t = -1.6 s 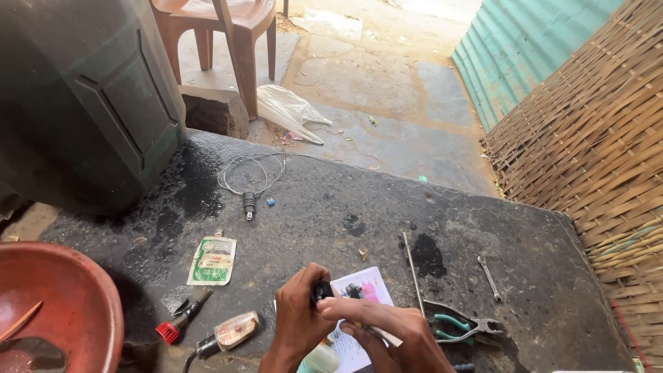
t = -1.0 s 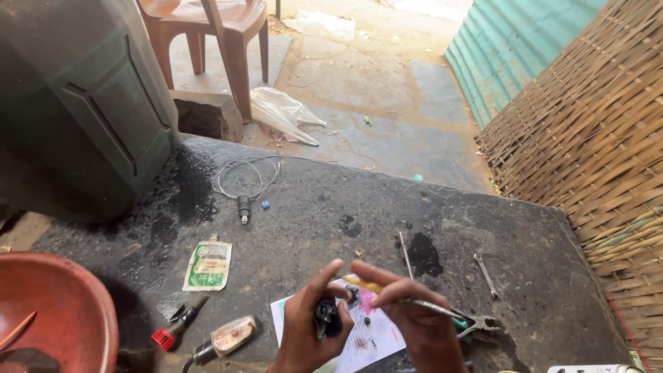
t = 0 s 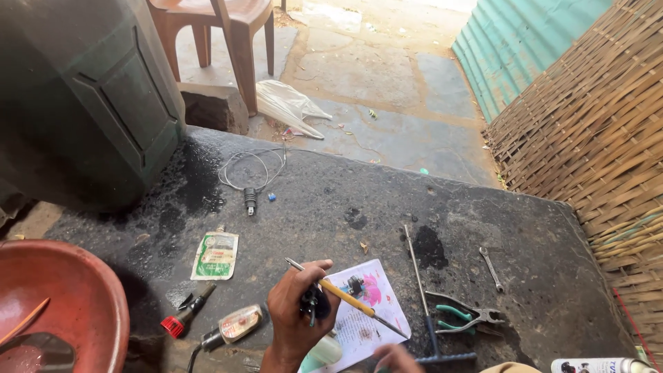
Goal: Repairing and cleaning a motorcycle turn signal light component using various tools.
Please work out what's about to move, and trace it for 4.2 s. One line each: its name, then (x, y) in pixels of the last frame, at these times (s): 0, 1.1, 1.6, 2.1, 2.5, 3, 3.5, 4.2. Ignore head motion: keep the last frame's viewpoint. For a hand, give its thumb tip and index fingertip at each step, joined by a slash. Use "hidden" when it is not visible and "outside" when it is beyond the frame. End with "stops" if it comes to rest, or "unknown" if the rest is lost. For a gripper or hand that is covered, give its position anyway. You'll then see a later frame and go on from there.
black turn signal housing with reflector: (314, 303) (319, 303) (320, 303) (340, 310) (338, 297) (341, 308) (357, 320) (365, 324)
screwdriver shaft with yellow sleeve: (346, 297) (351, 296) (350, 299) (365, 310) (411, 321) (385, 346) (389, 352) (416, 351)
green screwdriver handle: hidden (427, 350) (410, 347) (398, 354) (474, 360) outside outside outside
left hand: (333, 284)/(320, 271) (335, 287)/(327, 274) (337, 290)/(329, 275) (357, 307)/(355, 288) (356, 290)/(340, 265) (360, 288)/(345, 294) (357, 321)/(353, 316) (369, 323)/(359, 317)
right hand: (381, 361)/(378, 352) (411, 343)/(415, 315) (417, 343)/(406, 335) (396, 343)/(387, 335) (464, 362)/(457, 327) outside/(427, 363) outside/(420, 363) outside/(454, 362)

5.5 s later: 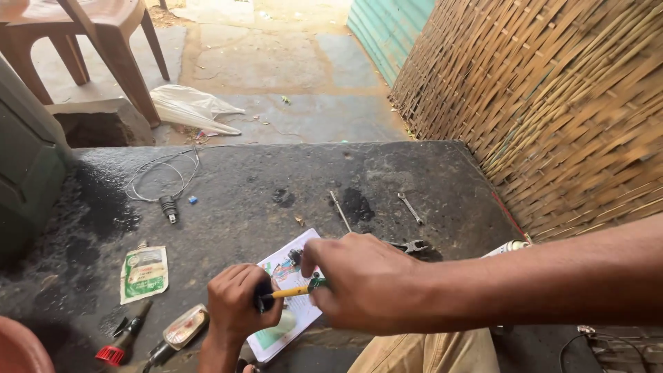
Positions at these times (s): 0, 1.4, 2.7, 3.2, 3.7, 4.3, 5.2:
black turn signal housing with reflector: (263, 296) (276, 295) (263, 284) (286, 293) (287, 282) (277, 249) (223, 243)
screwdriver shaft with yellow sleeve: (290, 292) (296, 304) (301, 297) (301, 288) (313, 255) (350, 240) hidden
green screwdriver handle: (319, 282) hidden hidden (335, 309) (337, 287) (358, 279) hidden
left hand: (275, 289)/(263, 284) (296, 298)/(281, 291) (284, 274)/(264, 280) (303, 290)/(284, 273) (311, 287)/(283, 256) (273, 266)/(250, 229) (201, 250)/(224, 229)
right hand: (321, 296)/(315, 272) (356, 323)/(370, 293) (359, 320)/(368, 294) (296, 326)/(311, 290) (309, 282)/(309, 278) (332, 270)/(327, 268) (475, 267)/(461, 276)

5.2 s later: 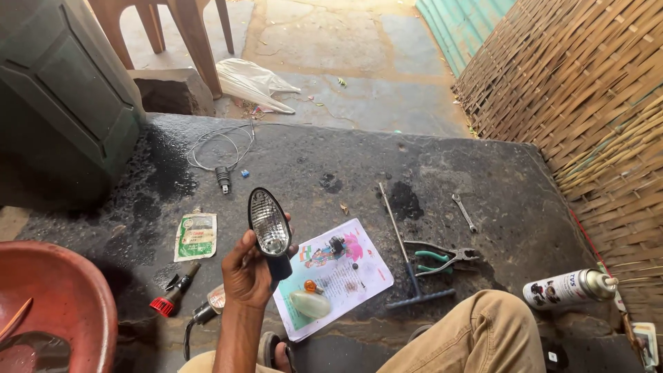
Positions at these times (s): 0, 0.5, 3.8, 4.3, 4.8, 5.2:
black turn signal housing with reflector: (269, 230) (258, 228) hidden hidden (312, 302) (306, 312)
black rubber mounting stalk: (337, 246) (337, 246) hidden hidden (330, 297) (327, 287)
beige cleaning cloth: hidden hidden hidden hidden (327, 315) (355, 320)
left hand: (248, 235)/(271, 216) (233, 234)/(258, 217) unknown
right hand: (553, 308)/(533, 314) (479, 335)/(473, 336) unknown

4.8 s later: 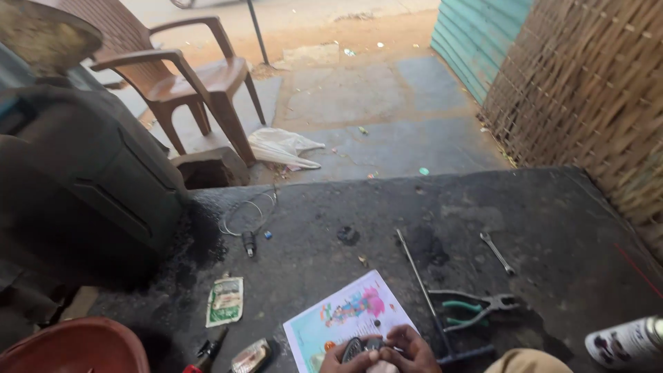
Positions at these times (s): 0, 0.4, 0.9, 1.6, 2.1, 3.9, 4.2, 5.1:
black turn signal housing with reflector: (357, 350) (346, 361) outside outside (372, 369) outside outside (345, 347)
black rubber mounting stalk: (375, 345) (367, 334) hidden hidden hidden (374, 347) (390, 354) outside
beige cleaning cloth: (382, 367) (397, 371) (391, 341) (384, 340) (411, 346) hidden hidden hidden
left hand: (372, 360)/(376, 346) (352, 337)/(363, 320) (387, 359)/(386, 339) (386, 355)/(382, 339) (383, 340)/(384, 331) (359, 331)/(372, 335) (376, 339)/(384, 342) (320, 322)/(336, 324)
right hand: (388, 352)/(391, 339) outside/(396, 355) (402, 356)/(408, 331) (402, 361)/(398, 331) outside/(410, 324) outside (391, 367)/(393, 340) outside/(392, 364)

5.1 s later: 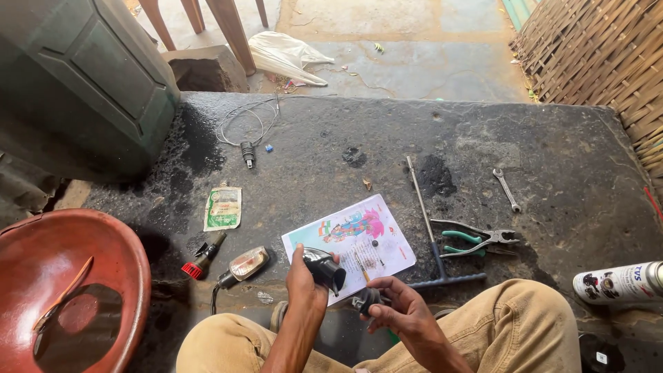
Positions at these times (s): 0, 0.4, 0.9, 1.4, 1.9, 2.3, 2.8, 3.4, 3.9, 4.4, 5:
black turn signal housing with reflector: (323, 269) (339, 265) (345, 260) (339, 267) (337, 264) (332, 262) (333, 253) (333, 250) (342, 256) stops
black rubber mounting stalk: (369, 301) (385, 304) (394, 291) (399, 295) (401, 282) (402, 273) (387, 283) (380, 280) (383, 278) stops
small black wire sleeve: hidden hidden hidden hidden hidden (389, 161) (414, 120) stops
left hand: (299, 245)/(316, 248) (311, 238)/(321, 242) (339, 243)/(347, 246) (339, 246)/(345, 254) (329, 240)/(335, 248) (328, 239)/(333, 245) (338, 245)/(341, 243) (361, 256)/(343, 239) (374, 265)/(340, 238) (368, 259)/(343, 241) (358, 258)/(340, 243)
right hand: (374, 305)/(370, 287) (362, 298)/(365, 296) (376, 283)/(379, 284) (381, 284)/(384, 286) (385, 299)/(391, 316) (419, 273)/(394, 250) (395, 295)/(384, 271) (385, 292)/(381, 272) (391, 286)/(386, 269) (390, 283)/(387, 265) (388, 278)/(384, 261)

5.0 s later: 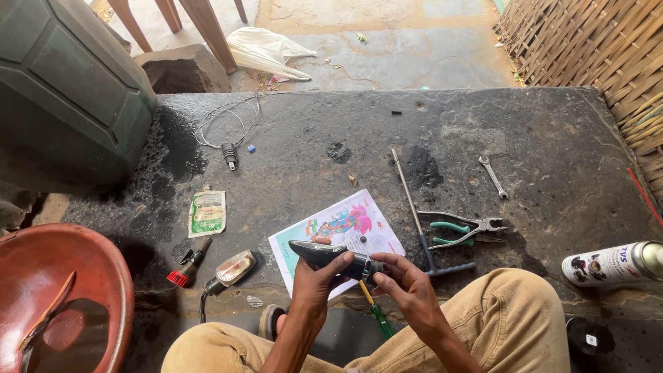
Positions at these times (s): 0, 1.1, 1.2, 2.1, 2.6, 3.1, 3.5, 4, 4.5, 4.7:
black turn signal housing with reflector: (327, 258) (332, 264) (329, 267) (337, 257) (319, 278) (323, 279) (319, 276) (322, 266) (327, 269) (324, 271)
black rubber mounting stalk: (374, 270) (375, 272) (372, 272) (387, 272) (359, 289) (364, 289) (361, 283) (364, 295) (364, 293) (359, 294)
left hand: (346, 257)/(328, 242) (357, 262)/(337, 250) (355, 260)/(336, 254) (344, 252)/(345, 253) (320, 253)/(325, 262) (329, 262)/(333, 268) (322, 258)/(324, 261) (319, 255)/(325, 243) (322, 252)/(328, 248) (314, 250)/(323, 251)
right hand: (378, 275)/(374, 258) (380, 272)/(374, 260) (377, 270)/(373, 260) (380, 277)/(375, 261) (350, 296)/(348, 277) (354, 293)/(353, 280) (356, 296)/(359, 270) (347, 314)/(353, 276) (352, 305)/(362, 272) (355, 299)/(357, 288)

